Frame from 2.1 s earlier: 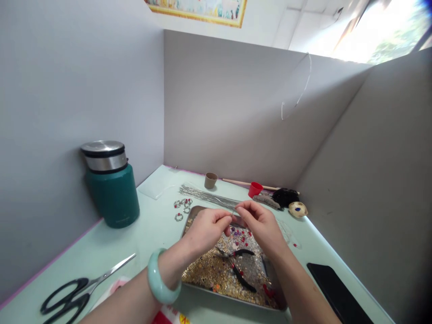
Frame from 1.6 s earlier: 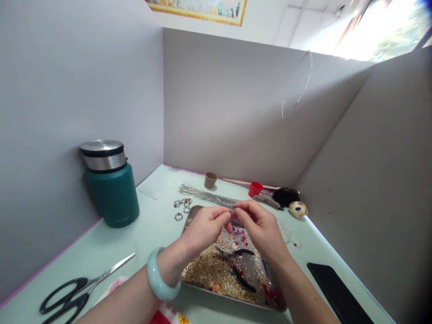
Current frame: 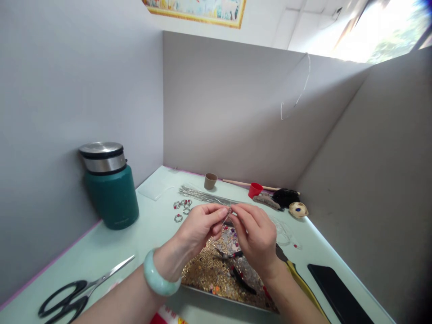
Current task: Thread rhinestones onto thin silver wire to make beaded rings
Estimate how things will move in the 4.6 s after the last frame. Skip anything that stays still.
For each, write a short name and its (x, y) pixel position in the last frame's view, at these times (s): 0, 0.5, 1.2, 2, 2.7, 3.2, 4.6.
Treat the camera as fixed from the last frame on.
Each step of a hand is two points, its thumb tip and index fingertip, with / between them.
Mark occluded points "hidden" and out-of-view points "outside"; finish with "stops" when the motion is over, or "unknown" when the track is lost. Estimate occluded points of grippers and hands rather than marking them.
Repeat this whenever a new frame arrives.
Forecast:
left hand: (230, 208)/(231, 218) (233, 211)/(232, 214) (231, 208)/(232, 208) (233, 213)/(238, 207) (233, 212)/(241, 210) (237, 215)/(244, 218) (231, 220)/(231, 231)
right hand: (235, 218)/(231, 207) (238, 220)/(233, 210) (238, 215)/(231, 207) (235, 219)/(231, 220) (234, 219)/(232, 202) (236, 211)/(231, 210) (232, 214)/(230, 216)

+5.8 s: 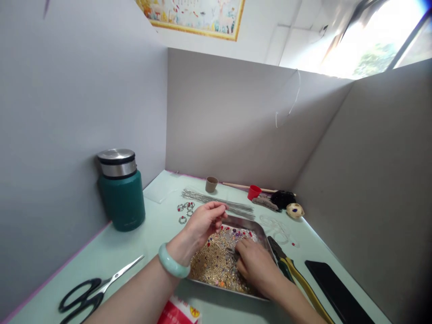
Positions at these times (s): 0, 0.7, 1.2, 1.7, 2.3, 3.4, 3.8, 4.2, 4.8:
large green and yellow pliers: (286, 263) (286, 263) (288, 267) (274, 257) (243, 236) (238, 235) (235, 234) (233, 235) (237, 233)
small black-handled pliers: (236, 255) (239, 261) stops
left hand: (227, 206)/(227, 209) (232, 212)/(232, 216) (232, 212)/(234, 215) (229, 208)/(229, 209) (224, 206)/(226, 209) (223, 212)/(227, 217) (223, 215)/(225, 218) (219, 217)/(222, 222) (222, 216)/(225, 219)
right hand: (244, 258)/(237, 258) (243, 248)/(241, 248) (294, 286)/(294, 268) unknown

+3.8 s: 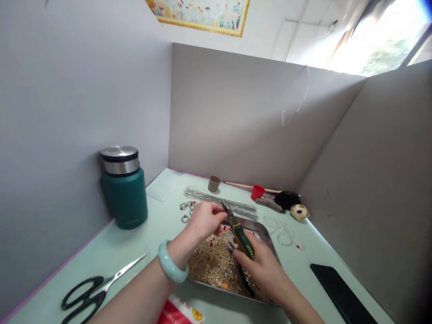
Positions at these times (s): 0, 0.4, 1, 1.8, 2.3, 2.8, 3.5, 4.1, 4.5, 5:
right hand: (238, 250)/(233, 226) (236, 252)/(229, 231) (236, 251)/(231, 237) (241, 254)/(233, 237) (243, 255)/(233, 231) (244, 255)/(234, 230) (244, 258)/(233, 227) (243, 261)/(234, 226) (242, 257)/(233, 226) (241, 255)/(232, 234)

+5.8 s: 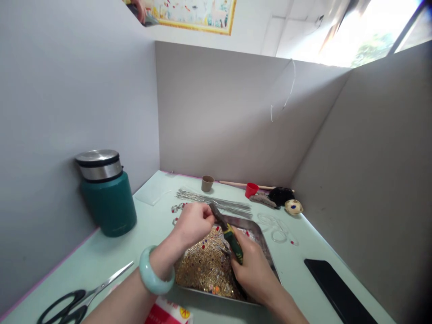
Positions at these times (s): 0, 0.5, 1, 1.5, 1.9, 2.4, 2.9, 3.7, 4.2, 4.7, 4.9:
left hand: (214, 219)/(212, 224) (213, 221)/(209, 225) (218, 221)/(215, 225) (216, 221)/(214, 227) (221, 220)/(216, 224) (222, 220)/(216, 223) (224, 221)/(215, 224) (222, 220)/(218, 223) (218, 220)/(216, 225) (218, 221)/(214, 225) (223, 220)/(218, 224)
right hand: (235, 258)/(224, 233) (237, 259)/(226, 227) (235, 262)/(228, 254) (235, 261)/(225, 251) (236, 258)/(224, 240) (237, 258)/(224, 242) (236, 260)/(227, 249) (235, 265)/(227, 247) (236, 261)/(223, 230) (237, 258)/(226, 234) (237, 260)/(227, 243)

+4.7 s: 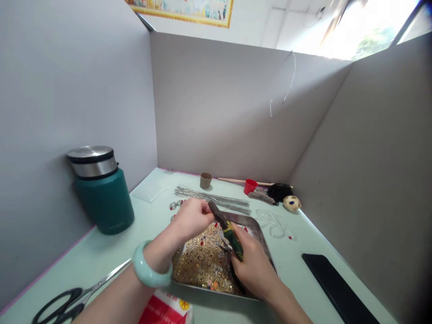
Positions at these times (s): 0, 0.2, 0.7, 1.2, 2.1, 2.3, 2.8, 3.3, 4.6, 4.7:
left hand: (216, 218)/(211, 222) (220, 216)/(215, 221) (220, 212)/(219, 216) (219, 214)/(220, 219) (217, 214)/(216, 220) (215, 216)/(213, 221) (218, 218)/(215, 223) (221, 215)/(217, 220) (212, 213)/(212, 220) (215, 212)/(213, 219)
right hand: (235, 254)/(224, 230) (235, 256)/(225, 239) (233, 256)/(222, 230) (234, 255)/(223, 224) (230, 253)/(223, 244) (231, 252)/(223, 243) (232, 253)/(225, 243) (231, 253)/(226, 248) (229, 252)/(219, 233) (229, 251)/(221, 237)

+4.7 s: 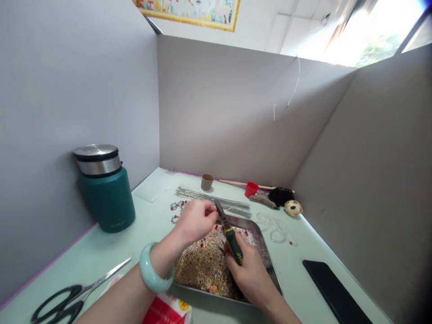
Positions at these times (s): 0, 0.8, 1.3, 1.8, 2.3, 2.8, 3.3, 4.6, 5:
thin silver wire piece: (217, 211) (216, 205) (217, 203) (221, 206) (223, 206) stops
large green and yellow pliers: (230, 236) (258, 230) (229, 238) (231, 236) (233, 235) stops
left hand: (216, 214)/(214, 221) (218, 206)/(217, 209) (220, 201)/(218, 200) (224, 207)/(221, 206) (227, 206)/(225, 208) (225, 206)/(222, 206) (225, 205)/(224, 204) (226, 209)/(225, 207) (227, 210)/(225, 208)
right hand: (229, 254)/(221, 239) (255, 235)/(245, 221) (223, 259)/(216, 231) (224, 260)/(218, 235) (226, 258)/(220, 239) (226, 257)/(221, 242) (229, 254)/(224, 242) stops

